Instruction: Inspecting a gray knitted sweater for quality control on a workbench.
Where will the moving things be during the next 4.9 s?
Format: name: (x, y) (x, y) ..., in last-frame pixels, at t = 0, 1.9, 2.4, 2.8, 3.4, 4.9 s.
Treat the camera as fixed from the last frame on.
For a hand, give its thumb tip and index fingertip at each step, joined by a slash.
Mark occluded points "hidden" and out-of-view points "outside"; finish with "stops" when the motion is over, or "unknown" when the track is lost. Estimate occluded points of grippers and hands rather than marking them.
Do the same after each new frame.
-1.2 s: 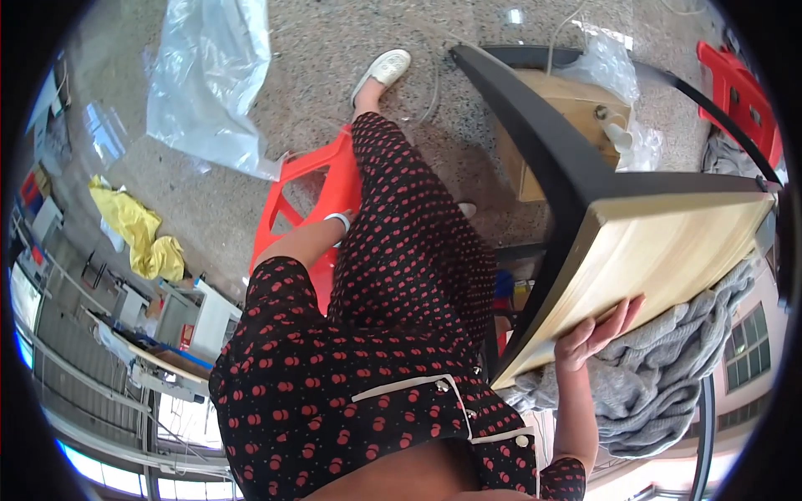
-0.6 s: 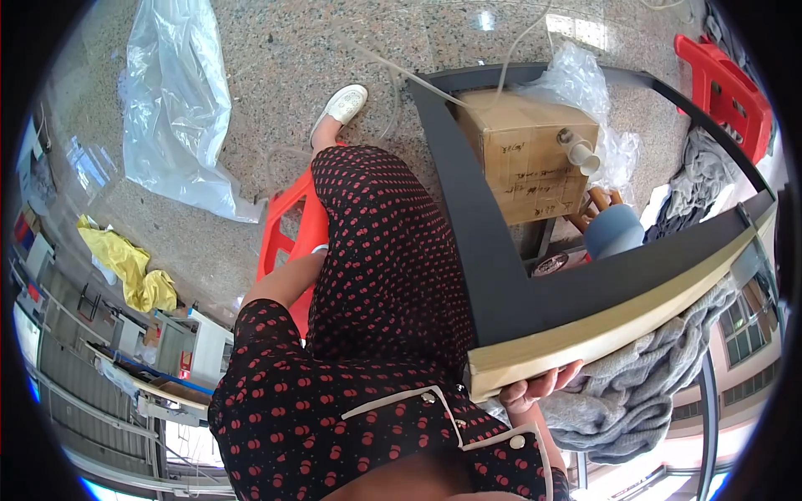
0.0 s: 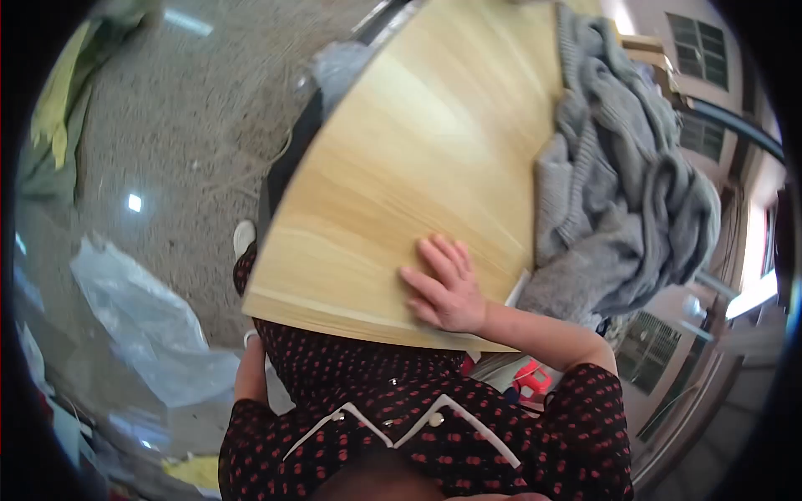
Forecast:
gray knitted sweater: hidden (628, 364) (593, 336) (607, 313) (534, 294) (503, 305)
left hand: (264, 324)/(264, 320) (611, 330)/(600, 325) (576, 323)/(586, 308) (654, 286)/(669, 273) (520, 193)/(510, 162) (483, 273)/(497, 252)
right hand: (410, 299)/(404, 268) (608, 379)/(628, 362) (651, 309)/(671, 301) (683, 271)/(694, 263) (603, 288)/(615, 278) (570, 327)/(571, 315)

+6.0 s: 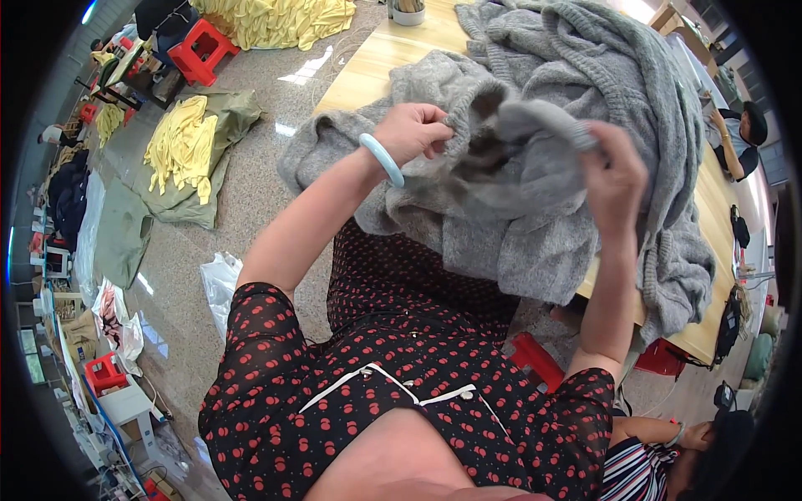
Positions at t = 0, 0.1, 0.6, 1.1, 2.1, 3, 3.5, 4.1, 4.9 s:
gray knitted sweater: (457, 182) (460, 185) (455, 187) (460, 175) (474, 175) (493, 189) (497, 184) (503, 186) (440, 182)
left hand: (452, 132)/(453, 134) (455, 138)/(454, 138) (463, 139)/(468, 135) (458, 153)/(457, 148) (443, 126)/(433, 131) (474, 128)/(482, 126) (459, 146)/(463, 139) (449, 148)/(459, 142) (481, 145)/(479, 137)
right hand: (586, 144)/(586, 125) (537, 161)/(533, 143) (475, 145)/(478, 131) (474, 151)/(473, 145) (576, 131)/(579, 123) (507, 146)/(500, 130) (489, 152)/(486, 145) (471, 151)/(466, 133) (500, 136)/(489, 127)

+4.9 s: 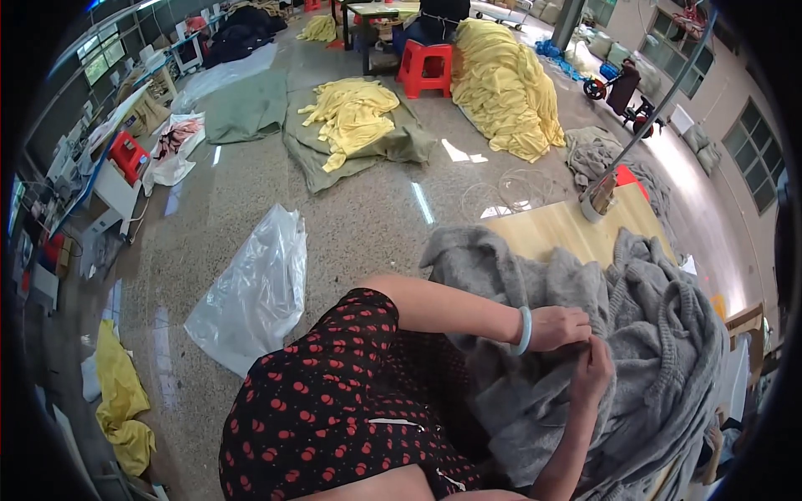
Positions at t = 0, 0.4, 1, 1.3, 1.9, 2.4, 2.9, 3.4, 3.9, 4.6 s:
gray knitted sweater: (533, 344) (545, 341) (547, 358) (547, 363) (548, 359) (547, 363) (546, 364) (545, 363) (545, 358) (550, 353)
left hand: (576, 344)/(579, 339) (584, 325)/(591, 323) (573, 339)/(577, 333) (573, 336)/(576, 330) (574, 331)/(582, 324) (576, 338)/(582, 331) (581, 335)/(589, 332) (570, 338)/(576, 336) (584, 335)/(590, 330) (607, 287)/(597, 284)
right hand: (590, 348)/(589, 337) (596, 332)/(598, 324) (588, 352)/(592, 337) (590, 353)/(593, 339) (595, 349)/(603, 336) (591, 351)/(595, 343) (594, 346)/(599, 338) (589, 358)/(594, 347) (603, 351)/(610, 344) (624, 337)/(626, 324)

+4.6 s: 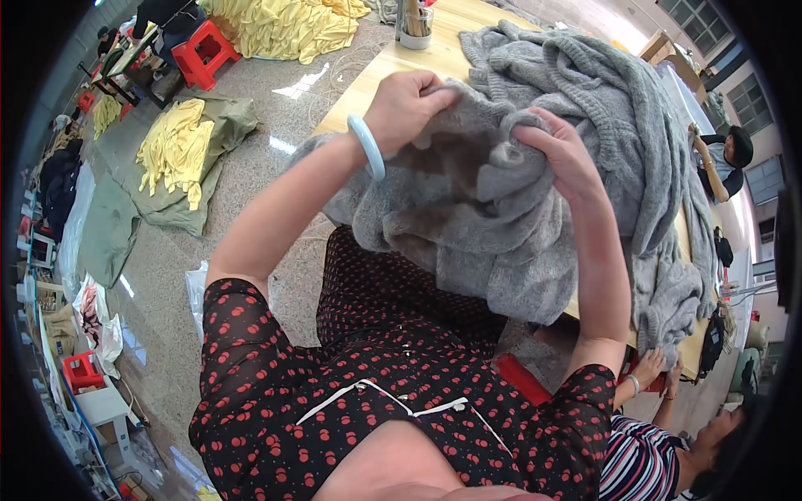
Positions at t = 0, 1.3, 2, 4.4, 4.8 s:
gray knitted sweater: (457, 200) (496, 201) (479, 211) (511, 296) (466, 327)
left hand: (459, 96)/(447, 101) (501, 112)/(501, 108) (499, 121)/(499, 123) outside (469, 140)/(496, 163)
right hand: (522, 127)/(513, 113) (623, 96)/(621, 90) (536, 152)/(528, 126) unknown

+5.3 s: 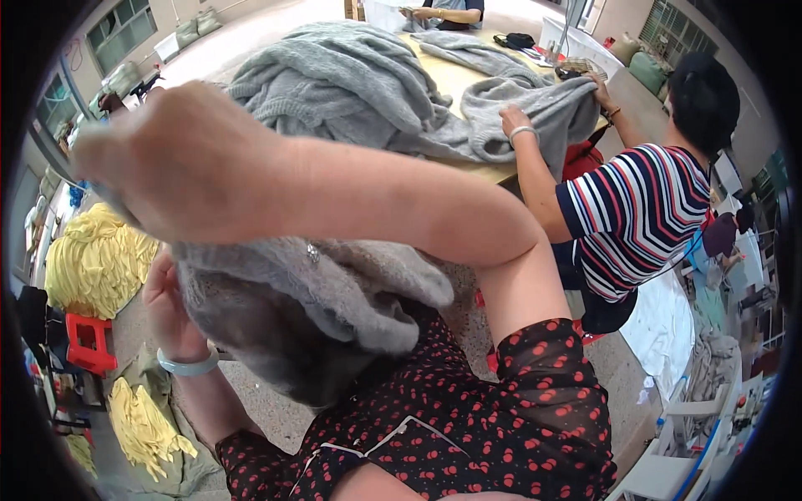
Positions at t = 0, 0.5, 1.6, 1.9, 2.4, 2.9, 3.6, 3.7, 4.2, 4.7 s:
gray knitted sweater: (301, 307) (323, 342) (327, 316) (324, 318) (323, 323) (319, 325) (316, 323) (316, 325) (310, 322) (312, 328)
left hand: (160, 258)/(176, 238) (244, 282)/(269, 262) (289, 273)/(294, 270) (287, 269)/(290, 267) (285, 281)/(280, 275) (279, 290)/(276, 277) (275, 290)/(274, 282) (272, 288)/(271, 280) (268, 286)/(265, 275) (270, 274)/(278, 266)
right hand: (125, 186)/(120, 177) (271, 280)/(238, 273) (332, 254)/(306, 252) (319, 258)/(295, 258) (307, 267)/(290, 265) (296, 268)/(274, 267) (293, 273)/(277, 270) (291, 272)/(276, 269) (295, 268)/(279, 263) (297, 265)/(276, 262)

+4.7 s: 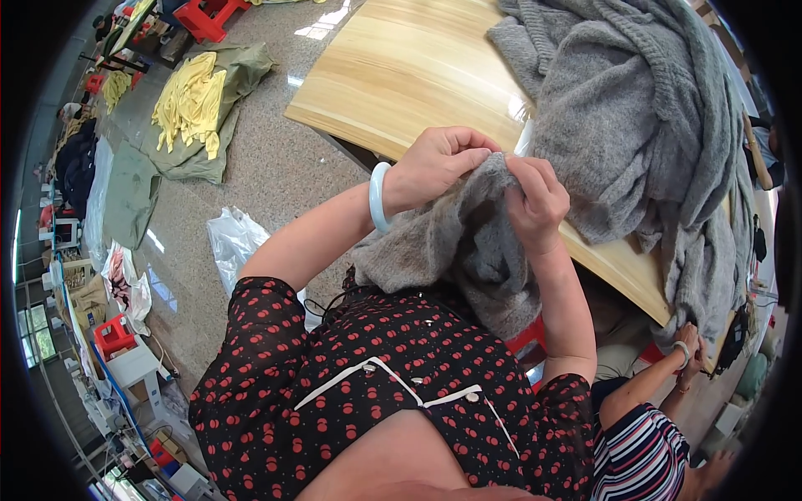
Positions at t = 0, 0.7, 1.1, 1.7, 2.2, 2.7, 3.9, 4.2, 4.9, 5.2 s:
gray knitted sweater: (461, 244) (463, 244) (464, 244) (470, 243) (468, 231) (463, 235) (483, 240) (479, 238) (491, 254) (490, 257)
left hand: (488, 154)/(501, 156) (499, 157)/(504, 150) (504, 158)/(511, 148) (492, 201)/(467, 165) (427, 162)/(434, 154) (419, 172)/(422, 163) (462, 199)/(469, 199) (468, 189)/(473, 186) (477, 164)/(484, 159) (474, 162)/(474, 162)
right hand: (516, 178)/(509, 157) (528, 176)/(516, 154) (532, 178)/(523, 157) (515, 152)/(510, 132) (515, 178)/(516, 162) (522, 191)/(524, 184) (589, 186)/(594, 167) (559, 190)/(560, 170) (494, 169)/(493, 160) (484, 171)/(488, 163)

